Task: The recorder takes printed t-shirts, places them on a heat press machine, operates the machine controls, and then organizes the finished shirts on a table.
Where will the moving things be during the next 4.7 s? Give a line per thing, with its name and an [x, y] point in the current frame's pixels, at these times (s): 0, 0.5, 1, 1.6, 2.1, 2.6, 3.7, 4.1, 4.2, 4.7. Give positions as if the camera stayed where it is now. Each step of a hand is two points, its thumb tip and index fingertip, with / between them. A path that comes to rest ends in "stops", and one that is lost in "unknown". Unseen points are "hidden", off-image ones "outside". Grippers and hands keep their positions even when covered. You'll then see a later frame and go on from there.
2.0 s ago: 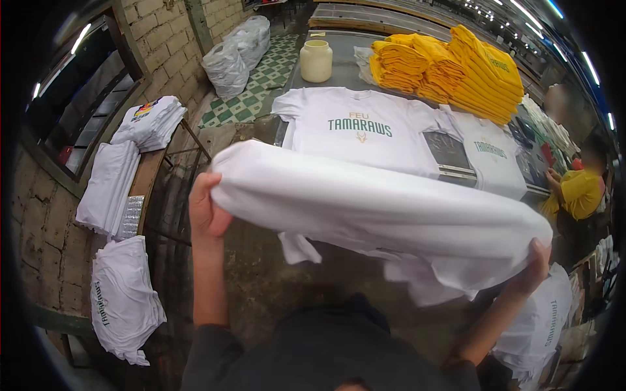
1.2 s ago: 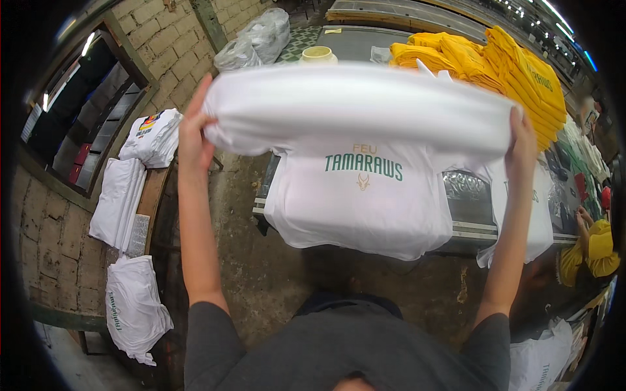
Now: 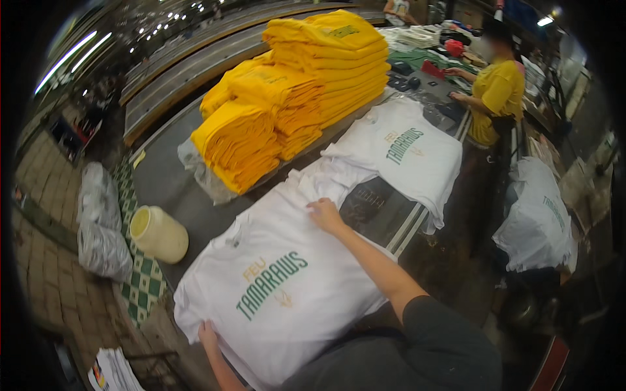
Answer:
white FEU Tamaraws t-shirt: [279, 288] [284, 279] [281, 277] [278, 276] [288, 254] stops
white FEU Tamaraws t-shirt: [538, 215] [538, 215] [538, 215] [538, 215] [538, 215] [538, 215] [538, 215] [536, 215] [536, 214] [547, 242]
left hand: [205, 320]/[207, 321] [175, 315]/[176, 315] [194, 306]/[190, 307] [183, 312]/[170, 311] [334, 275]/[318, 264] [382, 274]/[370, 260] [462, 274]/[457, 273] [481, 276]/[476, 275] [490, 265]/[486, 263] [526, 212]/[522, 205]
right hand: [313, 214]/[313, 207] [330, 194]/[331, 188] [307, 278]/[300, 258] [388, 279]/[385, 268] [462, 329]/[465, 320] [484, 386]/[486, 382] [554, 259]/[554, 258] [564, 232]/[566, 236] [567, 231]/[568, 232] [574, 257]/[569, 253]

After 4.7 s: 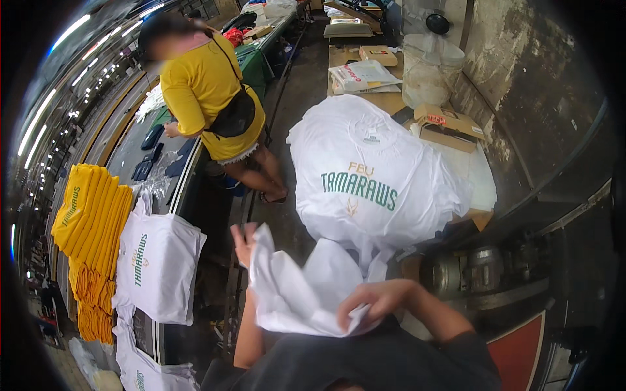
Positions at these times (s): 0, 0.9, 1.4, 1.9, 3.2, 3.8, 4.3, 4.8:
white FEU Tamaraws t-shirt: [308, 288] outside outside outside outside outside stops
left hand: [266, 245]/[255, 240] [352, 280]/[359, 272] [545, 322]/[549, 315] [498, 346]/[502, 337] [477, 375]/[491, 368] [440, 365]/[455, 357] [334, 339]/[337, 336] [344, 352]/[346, 348]

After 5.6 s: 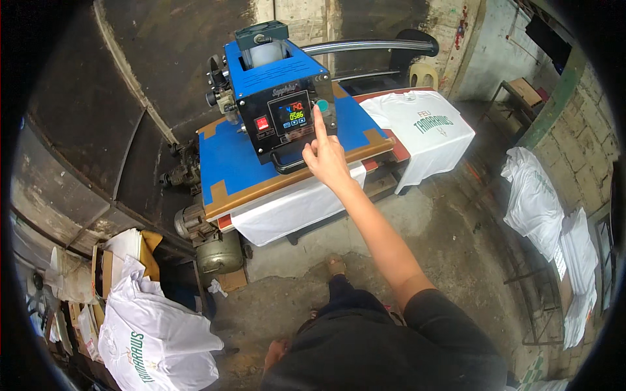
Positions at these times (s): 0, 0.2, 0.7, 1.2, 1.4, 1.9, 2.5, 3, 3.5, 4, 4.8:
white FEU Tamaraws t-shirt: [425, 129] [425, 129] [425, 129] [425, 129] [429, 130] [475, 186] [496, 315] outside hidden hidden outside
left hand: [287, 340]/[288, 339] [291, 334]/[291, 332] [309, 313]/[310, 314] [399, 190]/[390, 182] [414, 173]/[404, 166] [479, 169]/[482, 177] [549, 243]/[547, 255] [584, 305]/[582, 319] unknown
right hand: [310, 149]/[321, 108] [307, 149]/[325, 108] [294, 156]/[310, 113] [445, 195]/[446, 183] [480, 224]/[481, 215] [474, 292]/[467, 295] outside/[434, 390] unknown

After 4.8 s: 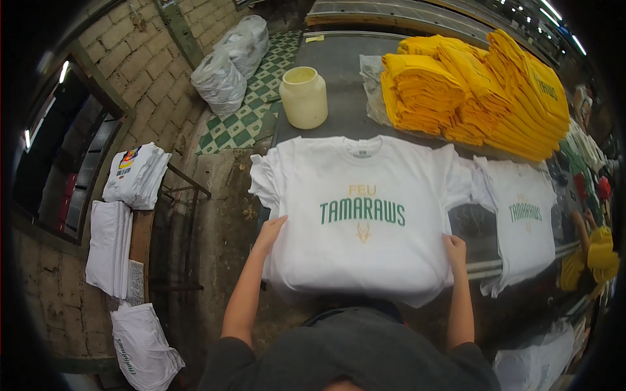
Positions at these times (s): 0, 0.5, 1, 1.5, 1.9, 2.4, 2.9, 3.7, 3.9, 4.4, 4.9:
white FEU Tamaraws t-shirt: [362, 215] [356, 215] [358, 218] [399, 292] stops
white FEU Tamaraws t-shirt: [142, 347] [142, 347] [142, 347] [142, 347] [142, 347] [142, 347] [143, 355] [156, 352] [159, 353] [162, 376] [190, 390]
left hand: [285, 217]/[286, 225] [262, 165]/[266, 163] [241, 240]/[233, 233] [264, 360]/[268, 361] outside outside outside [170, 382]/[171, 381] [154, 377]/[154, 376] [176, 389]/[176, 389] outside
right hand: [445, 235]/[444, 244] [470, 185]/[465, 181] [407, 175]/[413, 160] [248, 250]/[239, 238] [180, 332]/[174, 330] [142, 338]/[140, 335] [130, 325]/[130, 322] [142, 339]/[139, 338] [131, 344]/[121, 343] [134, 381]/[135, 380] [139, 381]/[141, 382]

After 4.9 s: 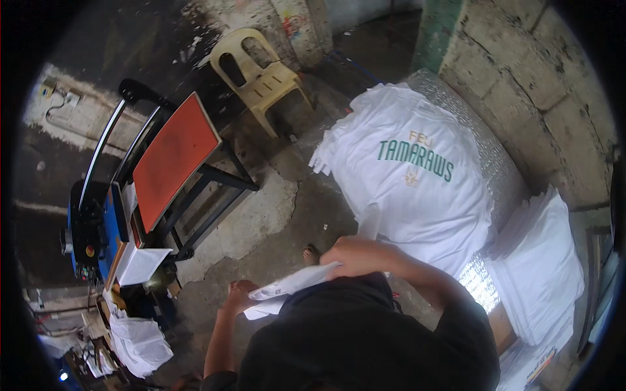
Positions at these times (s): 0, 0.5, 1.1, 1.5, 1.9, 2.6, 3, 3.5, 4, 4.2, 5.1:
white FEU Tamaraws t-shirt: [293, 283] [219, 255] [146, 247] [132, 237] [151, 163] [155, 166] [151, 167] [161, 167] [163, 173] [151, 178] [133, 200]
blue heat press head: [98, 239] [98, 239] [98, 239] [98, 239] [98, 239] [98, 239] [98, 239] [98, 239] [98, 239] [98, 239] [89, 250]
left hand: [259, 302]/[255, 290] [176, 289]/[172, 280] [118, 285]/[121, 285] [103, 271]/[101, 270] [116, 177]/[110, 176] [150, 219]/[151, 223] [166, 182]/[159, 175] [155, 164]/[150, 161] [172, 176]/[165, 170] [166, 200]/[160, 195] [273, 348]/[278, 348]
right hand: [334, 273]/[333, 267] [301, 161]/[289, 159] [188, 112]/[195, 106] [195, 93]/[202, 84] [189, 75]/[194, 66] [216, 142]/[219, 141] [183, 165]/[178, 157] [184, 124]/[180, 117] [186, 121]/[182, 115] [173, 136]/[170, 130] [105, 273]/[97, 275]

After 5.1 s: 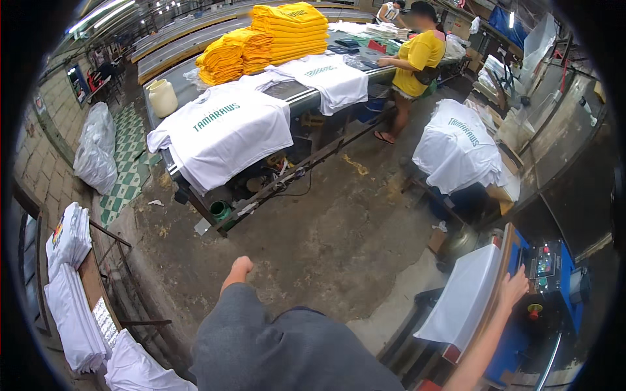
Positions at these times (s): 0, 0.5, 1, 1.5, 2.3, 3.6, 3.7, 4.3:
blue heat press head: [543, 288] [537, 308] [509, 366] outside outside outside stops
left hand: [251, 266]/[249, 265] [308, 280]/[309, 279] [331, 304]/[329, 300] outside unknown
right hand: [510, 276]/[525, 264] [511, 284]/[518, 286] [489, 351]/[492, 352] outside outside outside outside [437, 340]/[436, 346]

